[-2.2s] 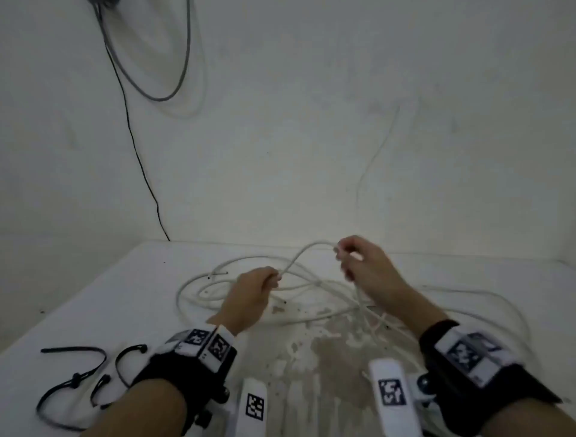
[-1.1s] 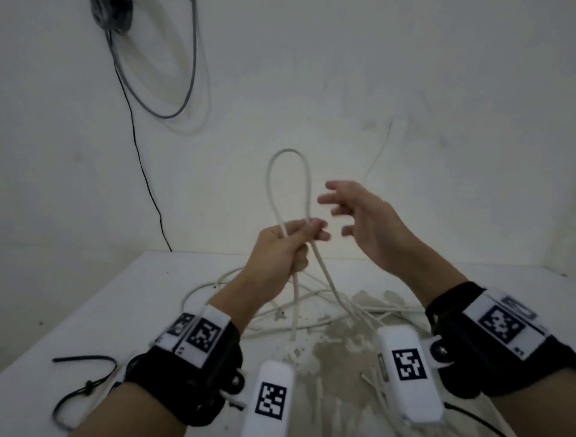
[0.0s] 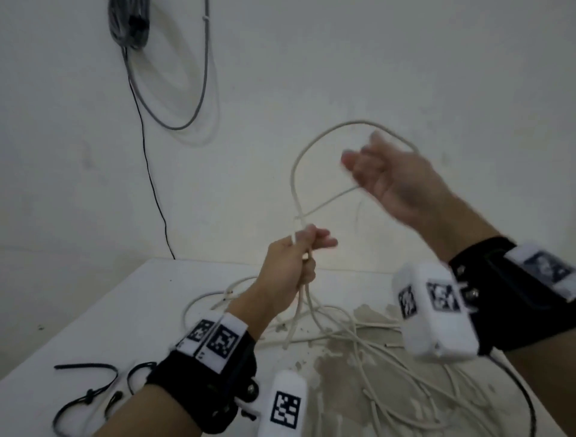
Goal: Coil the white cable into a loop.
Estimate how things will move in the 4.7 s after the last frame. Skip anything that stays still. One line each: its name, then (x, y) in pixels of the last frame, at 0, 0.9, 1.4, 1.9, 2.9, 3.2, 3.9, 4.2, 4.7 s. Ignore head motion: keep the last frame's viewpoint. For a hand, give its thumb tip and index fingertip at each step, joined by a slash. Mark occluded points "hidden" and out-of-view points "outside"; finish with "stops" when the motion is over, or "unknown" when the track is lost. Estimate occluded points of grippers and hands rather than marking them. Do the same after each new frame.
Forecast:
white cable: (328, 171) (367, 188) (301, 268) (286, 205) (292, 267) (291, 278) (306, 320) (300, 292) (315, 290)
left hand: (311, 227)/(327, 239) (258, 253)/(264, 259) (305, 254)/(305, 283) (245, 208)/(253, 220) (278, 223)/(298, 252) (288, 241)/(286, 260) (292, 246)/(294, 287) (297, 256)/(299, 273) (294, 240)/(285, 278)
right hand: (366, 140)/(358, 148) (411, 147)/(402, 153) (304, 274)/(290, 253) (317, 223)/(312, 229) (300, 224)/(291, 238) (306, 238)/(298, 256) (287, 269)/(297, 284) (316, 249)/(307, 274) (308, 238)/(308, 264)

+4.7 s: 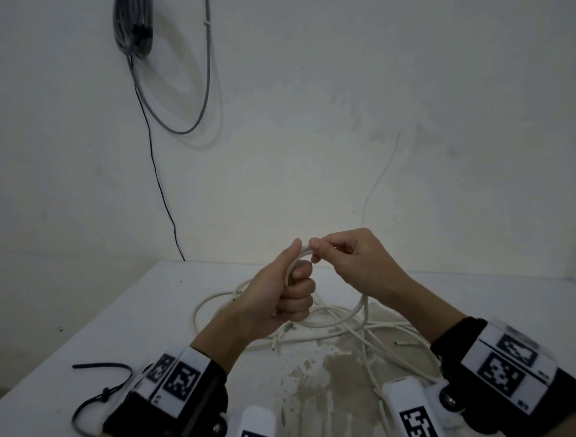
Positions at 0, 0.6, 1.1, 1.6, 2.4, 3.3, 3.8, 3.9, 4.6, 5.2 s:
white cable: (320, 288) (234, 240) (285, 260) (297, 277) (315, 267) (237, 243) (304, 283) (302, 281) (304, 263) (226, 233)
left hand: (297, 239)/(290, 277) (175, 194)/(193, 208) (289, 247)/(293, 278) (271, 229)/(263, 251) (296, 227)/(303, 255) (210, 207)/(201, 235) (282, 227)/(275, 263) (281, 222)/(281, 260) (267, 220)/(272, 253) (184, 207)/(199, 222)
right hand: (312, 237)/(312, 262) (347, 296)/(362, 315) (316, 232)/(332, 242) (330, 233)/(297, 279) (343, 226)/(328, 266) (435, 200)/(419, 184) (319, 231)/(299, 260) (312, 235)/(304, 261) (326, 224)/(307, 258) (327, 298)/(340, 322)

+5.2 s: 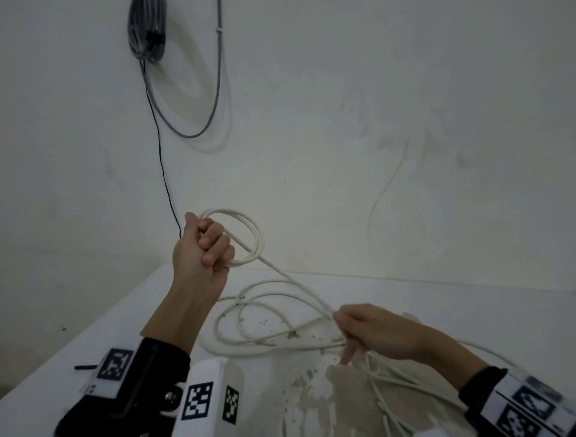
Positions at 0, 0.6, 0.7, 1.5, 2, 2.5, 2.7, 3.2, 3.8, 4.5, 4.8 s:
white cable: (232, 238) (306, 283) (297, 281) (302, 285) (317, 279) (312, 304) (315, 306) (320, 304) (321, 290) (319, 289) (326, 290)
left hand: (192, 211)/(206, 227) (301, 252)/(308, 283) (281, 241)/(292, 268) (277, 234)/(296, 260) (296, 243)/(312, 271) (308, 262)/(308, 288) (312, 260)/(310, 288) (304, 245)/(319, 280) (297, 233)/(348, 267) (294, 241)/(324, 252) (307, 255)/(330, 270)
right hand: (333, 307)/(345, 332) (297, 267)/(314, 266) (307, 254)/(330, 255) (320, 250)/(316, 272) (342, 236)/(334, 274) (335, 232)/(337, 268) (353, 215)/(355, 246) (327, 244)/(329, 275) (336, 236)/(346, 262) (335, 239)/(326, 271) (335, 239)/(348, 271)

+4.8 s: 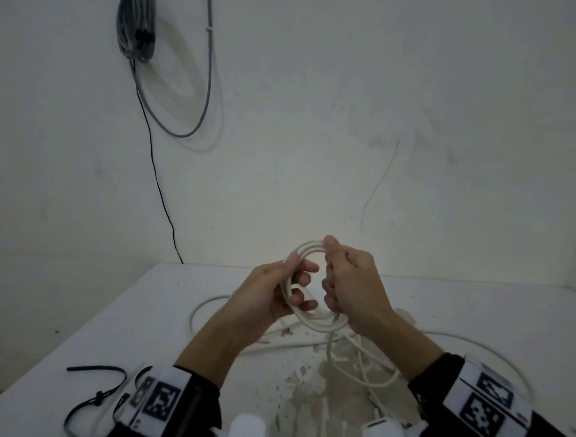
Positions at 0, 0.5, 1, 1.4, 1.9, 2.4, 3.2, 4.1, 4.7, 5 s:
white cable: (316, 287) (245, 233) (238, 236) (288, 281) (290, 281) (294, 273) (290, 282) (307, 299) (313, 319) (307, 332)
left hand: (297, 252)/(320, 267) (214, 220)/(227, 217) (227, 225)/(245, 226) (269, 251)/(295, 275) (267, 234)/(274, 260) (266, 233)/(279, 254) (286, 257)/(296, 289) (276, 246)/(276, 281) (307, 269)/(280, 292) (292, 247)/(301, 315)
right hand: (325, 236)/(337, 267) (319, 322)/(321, 337) (298, 289)/(292, 291) (307, 237)/(303, 241) (304, 238)/(295, 270) (314, 234)/(304, 264) (284, 304)/(301, 293) (321, 256)/(322, 278) (308, 256)/(311, 288) (308, 264)/(330, 312)

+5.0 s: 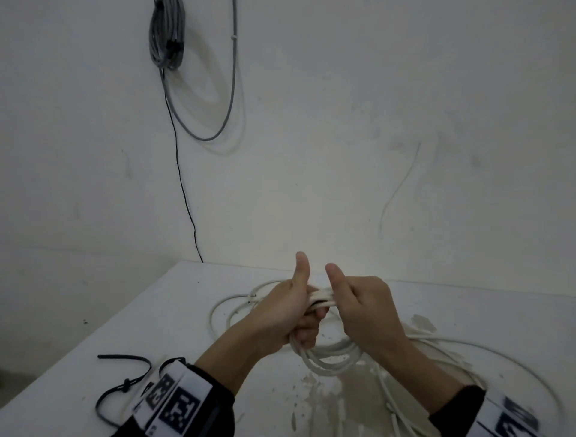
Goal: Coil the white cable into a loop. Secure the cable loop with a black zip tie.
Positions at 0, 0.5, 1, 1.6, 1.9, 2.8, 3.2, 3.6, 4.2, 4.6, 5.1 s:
white cable: (326, 332) (309, 330) (302, 333) (305, 308) (306, 309) (261, 328) (136, 387) (59, 431) (219, 372) (275, 361) (285, 370)
black zip tie: (205, 392) (205, 392) (205, 392) (205, 392) (205, 392) (205, 392) (205, 392) (143, 412) (229, 350) (290, 362) (277, 344)
left hand: (312, 248)/(321, 314) (290, 223)/(297, 294) (277, 231)/(281, 258) (286, 257)/(296, 286) (288, 256)/(290, 275) (256, 271)/(251, 300) (143, 331)/(124, 361) (78, 365)/(50, 400) (216, 326)/(207, 352) (285, 331)/(282, 353) (293, 323)/(287, 351)
right hand: (327, 265)/(349, 313) (302, 290)/(306, 296) (290, 288)/(285, 299) (308, 279)/(311, 282) (310, 286)/(303, 290) (256, 269)/(244, 283) (188, 305)/(166, 338) (163, 410)/(167, 409) (234, 338)/(218, 319) (291, 350)/(275, 323) (284, 333)/(273, 319)

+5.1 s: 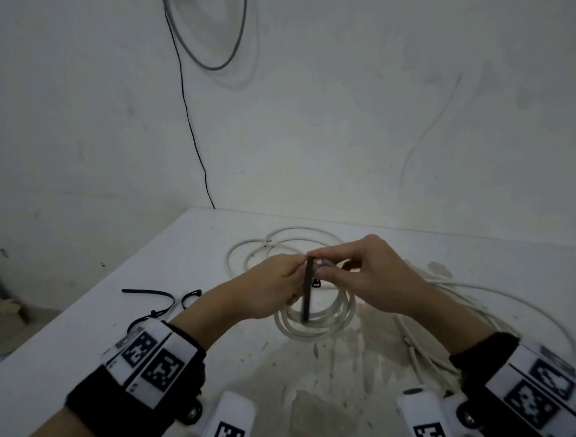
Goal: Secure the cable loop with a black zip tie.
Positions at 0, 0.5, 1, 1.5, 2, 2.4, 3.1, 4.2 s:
white cable: (314, 304) (305, 293) (306, 291) (307, 303) (311, 301) (315, 304) (322, 289) (328, 297)
black zip tie: (309, 278) (317, 252) (320, 258) (309, 263) (317, 232) (329, 227) (329, 229) (331, 237)
left hand: (323, 259)/(315, 286) (313, 256)/(304, 277) (314, 253)/(294, 279) (308, 258)/(300, 281) (313, 254)/(318, 280) (328, 264)/(330, 284) (323, 243)/(336, 266) (333, 247)/(341, 272)
right hand: (313, 269)/(302, 255) (312, 264)/(306, 255) (313, 260)/(312, 249) (307, 278)/(301, 255) (312, 254)/(310, 265) (333, 232)/(322, 205) (336, 229)/(321, 214) (334, 236)/(320, 226)

